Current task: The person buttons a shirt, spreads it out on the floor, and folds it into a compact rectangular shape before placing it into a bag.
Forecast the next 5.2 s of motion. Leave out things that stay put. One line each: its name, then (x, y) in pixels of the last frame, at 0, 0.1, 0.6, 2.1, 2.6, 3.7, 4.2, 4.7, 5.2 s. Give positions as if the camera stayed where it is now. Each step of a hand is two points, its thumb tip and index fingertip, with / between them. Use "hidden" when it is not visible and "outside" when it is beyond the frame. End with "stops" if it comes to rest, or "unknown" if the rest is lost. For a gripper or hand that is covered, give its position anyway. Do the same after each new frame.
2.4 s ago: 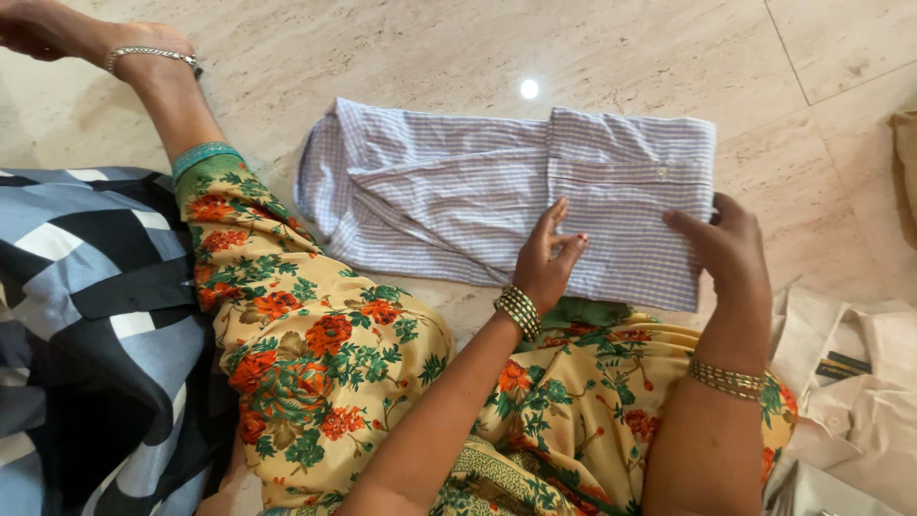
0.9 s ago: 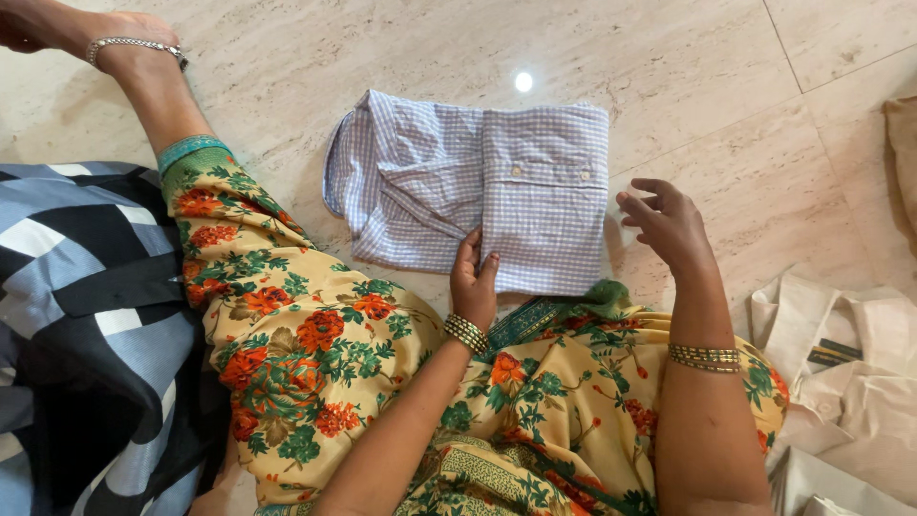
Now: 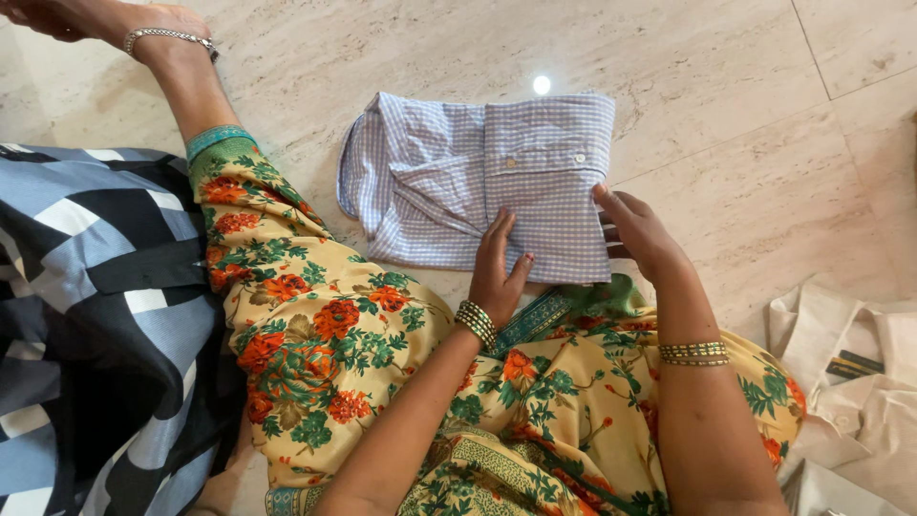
lavender checked shirt: (480, 186) (480, 188) (647, 185) (553, 202) (549, 198) (533, 196) (511, 280) (471, 255) (494, 307)
left hand: (531, 255)/(512, 212) (532, 251)/(511, 209) (581, 238)/(584, 214) (505, 197)/(501, 198) (500, 198)/(495, 186) (523, 195)/(511, 147) (500, 306)/(484, 254) (355, 297)/(402, 267) (443, 295)/(411, 257)
right hand: (596, 195)/(591, 205) (594, 194)/(591, 203) (762, 203)/(770, 193) (525, 219)/(543, 159) (500, 218)/(520, 159) (551, 172)/(594, 140) (530, 279)/(562, 258) (494, 341)/(461, 306) (480, 374)/(491, 324)

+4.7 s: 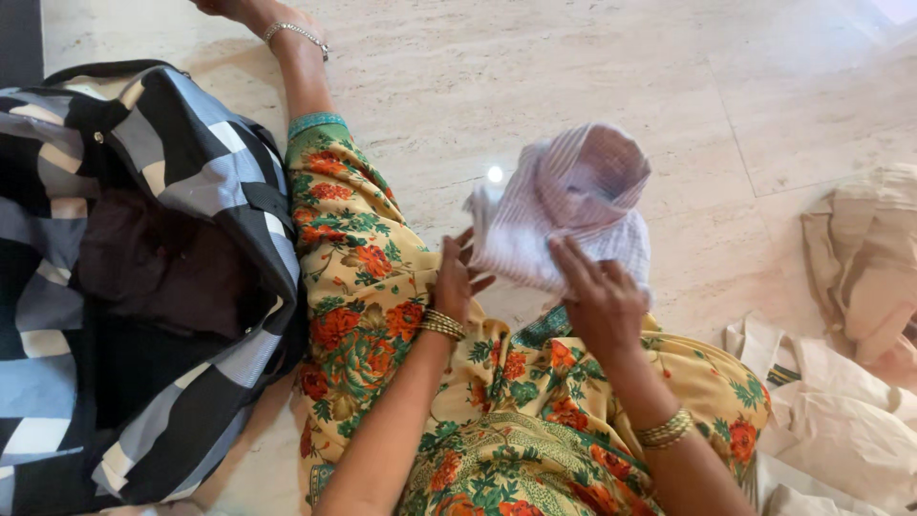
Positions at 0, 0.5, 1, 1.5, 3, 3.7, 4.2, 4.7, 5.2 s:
lavender checked shirt: (562, 218) (550, 276) (557, 261) (558, 246) (548, 264) (553, 256) (555, 261) (598, 300) (603, 369)
left hand: (448, 239)/(476, 232) (501, 266)/(481, 228) (531, 267)/(525, 225) (551, 260)/(551, 219) (541, 271)/(559, 248) (544, 298)/(563, 273) (526, 243)/(477, 220) (594, 337)/(554, 278) (546, 389)/(552, 340)
right hand: (566, 289)/(556, 249) (532, 329)/(549, 287) (564, 279)/(597, 248) (559, 250)/(578, 218) (561, 345)/(555, 339) (576, 318)/(584, 330) (604, 281)/(620, 274) (618, 343)/(635, 298) (632, 461)/(608, 399)

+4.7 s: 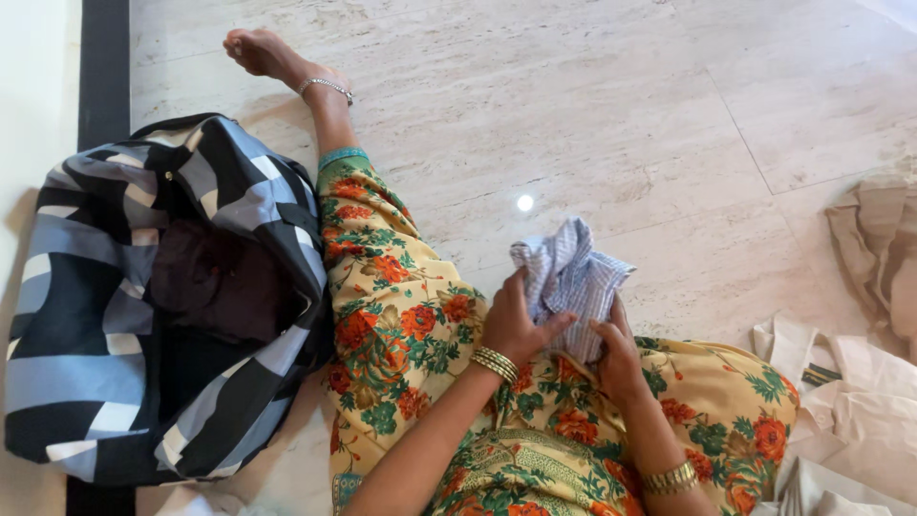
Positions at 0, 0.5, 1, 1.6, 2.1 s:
lavender checked shirt: (570, 287) (560, 318) (98, 238) (199, 318) (209, 315)
left hand: (568, 316)/(531, 272) (518, 344)/(516, 299) (117, 260)/(39, 229) (212, 357)/(207, 348) (242, 319)/(210, 300)
right hand: (592, 322)/(607, 287) (604, 406)/(582, 362) (534, 390)/(522, 360) (502, 387)/(493, 365) (630, 384)/(620, 362)

